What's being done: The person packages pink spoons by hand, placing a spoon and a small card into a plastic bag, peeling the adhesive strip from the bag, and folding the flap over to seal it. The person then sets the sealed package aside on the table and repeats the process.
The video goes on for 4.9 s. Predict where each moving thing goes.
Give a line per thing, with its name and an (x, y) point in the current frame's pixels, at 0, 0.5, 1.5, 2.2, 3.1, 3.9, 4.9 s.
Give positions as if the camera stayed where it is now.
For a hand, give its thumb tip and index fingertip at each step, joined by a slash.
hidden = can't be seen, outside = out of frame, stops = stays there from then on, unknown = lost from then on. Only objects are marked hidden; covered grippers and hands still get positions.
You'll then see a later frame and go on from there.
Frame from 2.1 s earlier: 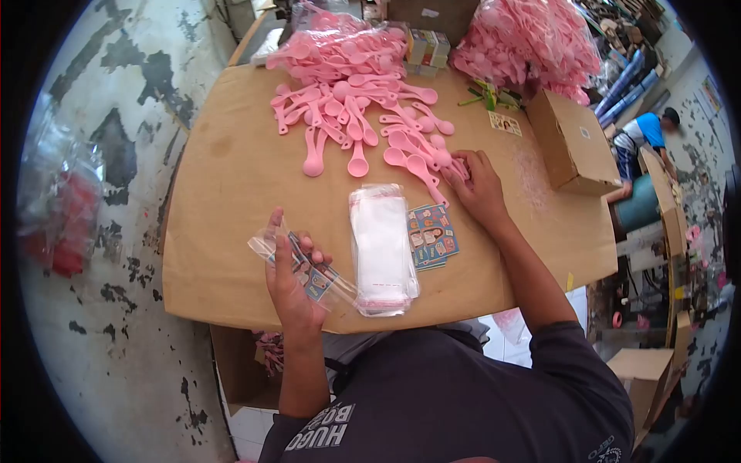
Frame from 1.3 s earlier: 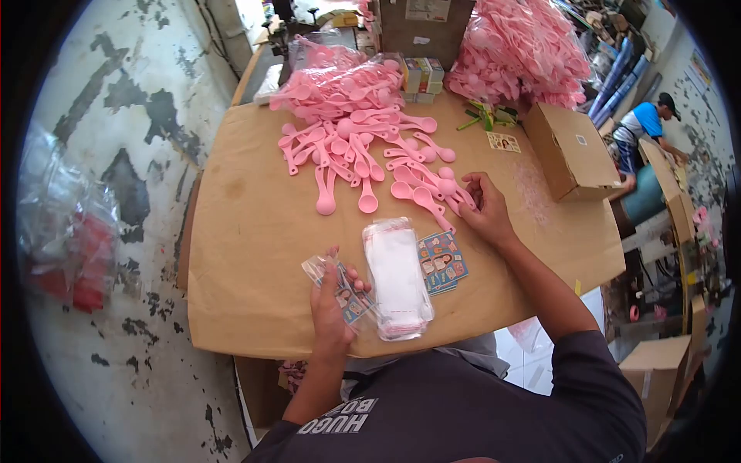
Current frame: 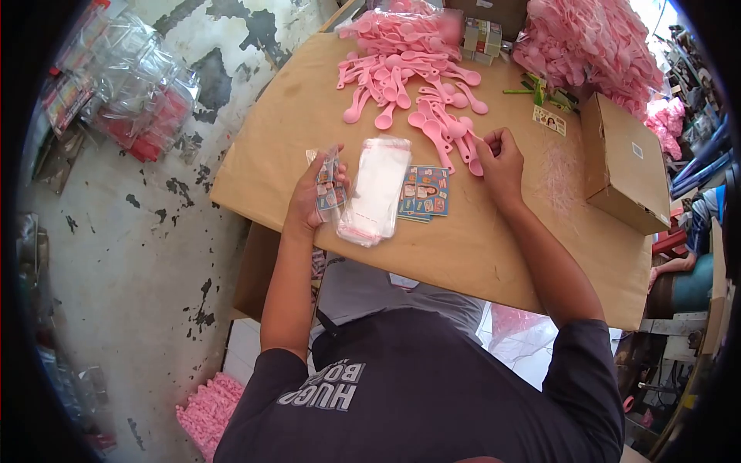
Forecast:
clear plastic bag with picture card: (329, 188) (333, 190) (324, 178) (376, 172) (387, 198) (388, 208) (393, 221)
pink plastic spoon: (472, 139) (465, 131) (465, 113) (375, 178) (371, 176) hidden hidden
left hand: (319, 149)/(342, 144) (324, 151)/(343, 146) (292, 148)/(310, 134) (353, 135)/(375, 118) (375, 144)/(396, 137) (393, 189)/(405, 172) (405, 218)/(413, 176)
right hand: (478, 137)/(487, 140) (477, 137)/(484, 140) (486, 135)/(481, 129) (400, 208)/(406, 198) (425, 192)/(411, 170) (413, 187)/(436, 161) (443, 169)/(447, 158)

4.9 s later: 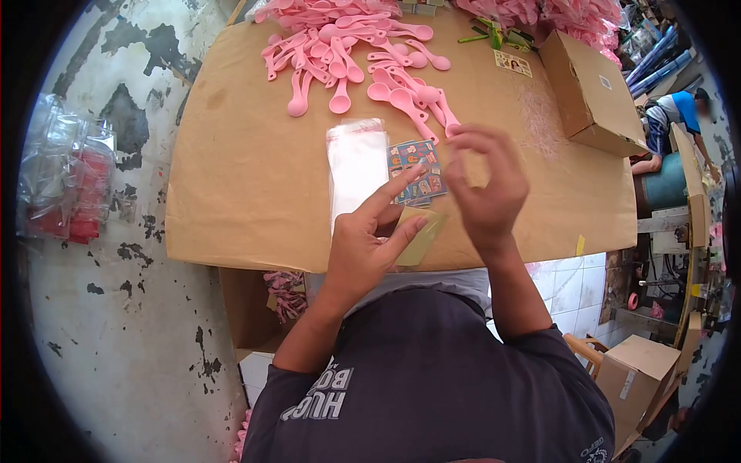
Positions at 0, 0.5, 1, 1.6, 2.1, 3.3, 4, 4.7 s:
clear plastic bag with picture card: (417, 231) (394, 211) (405, 209) (401, 225) (407, 211) (247, 175) stops
clear plastic bag: hidden hidden hidden hidden hidden (357, 185) (280, 152) (353, 181)
blue picture card: hidden hidden hidden hidden (410, 159) (450, 147) (390, 186) (390, 194)
left hand: (420, 218)/(414, 166) (389, 188)/(388, 172) (388, 184)/(390, 171) (363, 196)/(363, 191) (396, 197)/(386, 154) (342, 189)/(332, 194) (291, 175)/(298, 166) (354, 177)/(356, 156)
right hand: (453, 152)/(458, 138) (423, 179)/(415, 170) (428, 175)/(418, 169) (438, 193)/(416, 202) (420, 194)/(428, 157) (446, 159)/(448, 158) (397, 193)/(395, 185) (398, 195)/(395, 192)

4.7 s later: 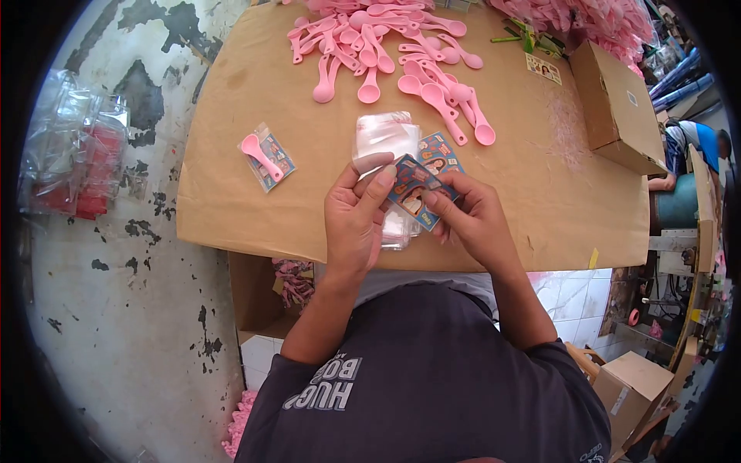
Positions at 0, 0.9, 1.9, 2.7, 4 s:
clear plastic bag: (382, 176) (370, 165) (405, 200) (397, 196) (322, 193)
blue picture card: (418, 192) (385, 170) (407, 199) (395, 193) (310, 188)
left hand: (384, 172)/(387, 150) (387, 184)/(390, 161) (394, 179)/(377, 130) (409, 182)/(410, 141) (278, 164)/(294, 145)
right hand: (428, 194)/(423, 190) (427, 188)/(418, 180) (428, 202)/(424, 192) (421, 203)/(437, 201) (466, 122)/(467, 112)

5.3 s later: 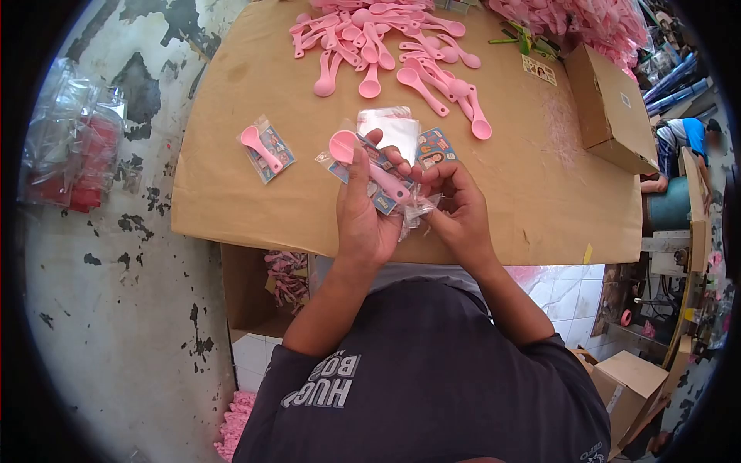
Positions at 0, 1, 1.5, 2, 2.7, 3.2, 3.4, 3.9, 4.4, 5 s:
clear plastic bag: (376, 182) (425, 192) (424, 216) (424, 211) (419, 212) (429, 222) (429, 227) (427, 226) (401, 181) (272, 144)
blue picture card: (368, 177) (425, 192) (422, 222) (419, 219) (419, 214) (427, 227) (428, 230) (427, 227) (401, 182) (272, 147)
pink plastic spoon: (369, 167) (441, 160) (431, 191) hidden hidden hidden hidden (430, 191) (400, 167) (270, 137)
left hand: (349, 147)/(375, 130) (377, 161)/(395, 137) (437, 192)/(425, 151) (430, 211)/(423, 158) (424, 185)/(425, 173) (405, 193)/(414, 181) (398, 201)/(406, 199) (414, 191)/(409, 172) (384, 192)/(385, 163) (371, 181)/(353, 176)
right hand: (412, 204)/(421, 177) (435, 186)/(437, 151) (466, 171)/(479, 146) (446, 167)/(448, 150) (456, 183)/(448, 177) (459, 191)/(449, 184) (460, 193)/(448, 196) (451, 209)/(451, 198) (432, 212)/(449, 165) (432, 167)/(460, 154)

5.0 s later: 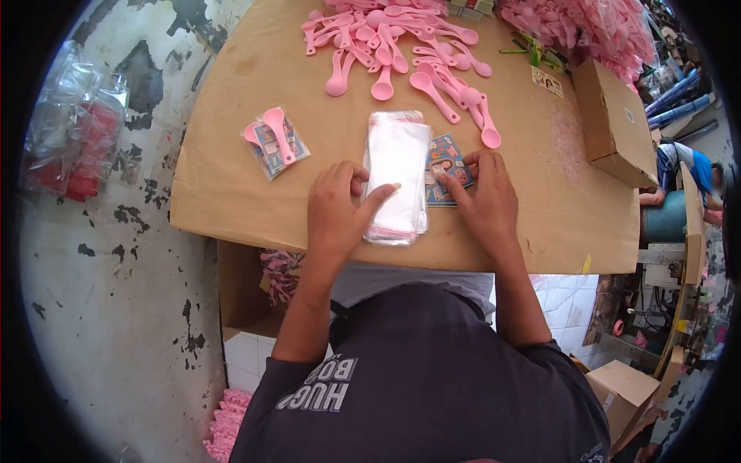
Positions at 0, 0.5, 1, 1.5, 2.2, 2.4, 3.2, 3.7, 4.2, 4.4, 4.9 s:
clear plastic bag: (396, 176) (394, 171) (321, 183) (327, 177) (386, 168) (373, 179) (411, 211) (375, 188) (329, 211) (352, 215) (330, 207)
blue picture card: (448, 163) (475, 152) (401, 191) (431, 186) (427, 205) (422, 197) (399, 205) (379, 189) (314, 203) (342, 205) (315, 200)
pink plastic spoon: (459, 88) (459, 88) (459, 88) (459, 88) (459, 88) (459, 88) (459, 88) (459, 88) (459, 88) (459, 79) (477, 67)
left hand: (381, 184)/(363, 178) (366, 173)/(358, 175) (321, 164)/(319, 162) (324, 168)/(331, 152) (394, 178)/(395, 158) (389, 181)/(391, 163) (379, 168)/(370, 122) (385, 164)/(396, 136) (296, 167)/(317, 154) (329, 173)/(350, 162) (301, 174)/(317, 162)
right hand: (443, 173)/(470, 162) (482, 152)/(483, 147) (412, 191)/(411, 195) (439, 193)/(436, 185) (430, 216)/(425, 205) (444, 199)/(444, 193) (422, 210)/(428, 208) (417, 211)/(438, 192) (493, 96)/(492, 84) (453, 77)/(451, 58) (487, 81)/(485, 65)

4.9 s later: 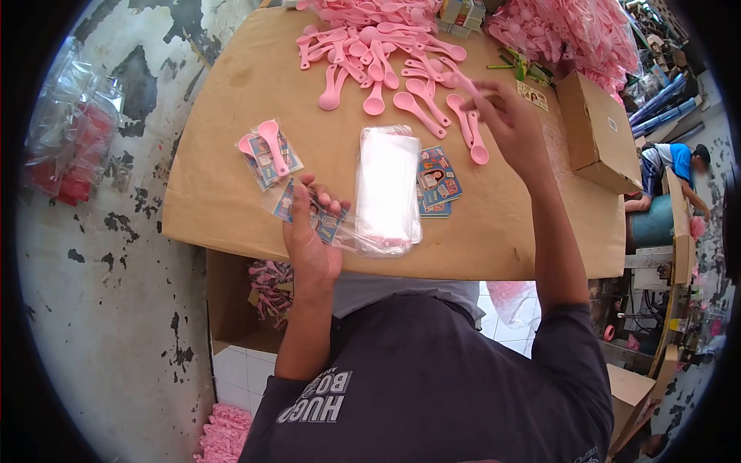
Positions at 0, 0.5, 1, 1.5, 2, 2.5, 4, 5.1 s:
clear plastic bag: (324, 218) (328, 213) (316, 219) (340, 227) (377, 229) (382, 230) (419, 257) (429, 260)
blue picture card: (310, 211) (314, 207) (305, 215) (326, 220) (369, 222) (375, 222) (416, 263) (424, 266)
pink plastic spoon: (465, 83) (483, 202) (462, 220) (386, 235) (369, 219) (370, 212) hidden hidden
left hand: (297, 184)/(312, 174) (292, 179)/(308, 164) (275, 195)/(292, 174) (304, 203)/(325, 179) (347, 191)/(378, 180) (366, 187)/(392, 178) (427, 235)/(416, 190) (438, 238)/(431, 195)
right hand: (475, 96)/(473, 81) (484, 194)/(484, 180) (492, 221)/(498, 218) (430, 247)/(430, 234) (396, 242)/(419, 224) (401, 246)/(426, 214) (457, 217)/(475, 189) (465, 211)/(466, 196)

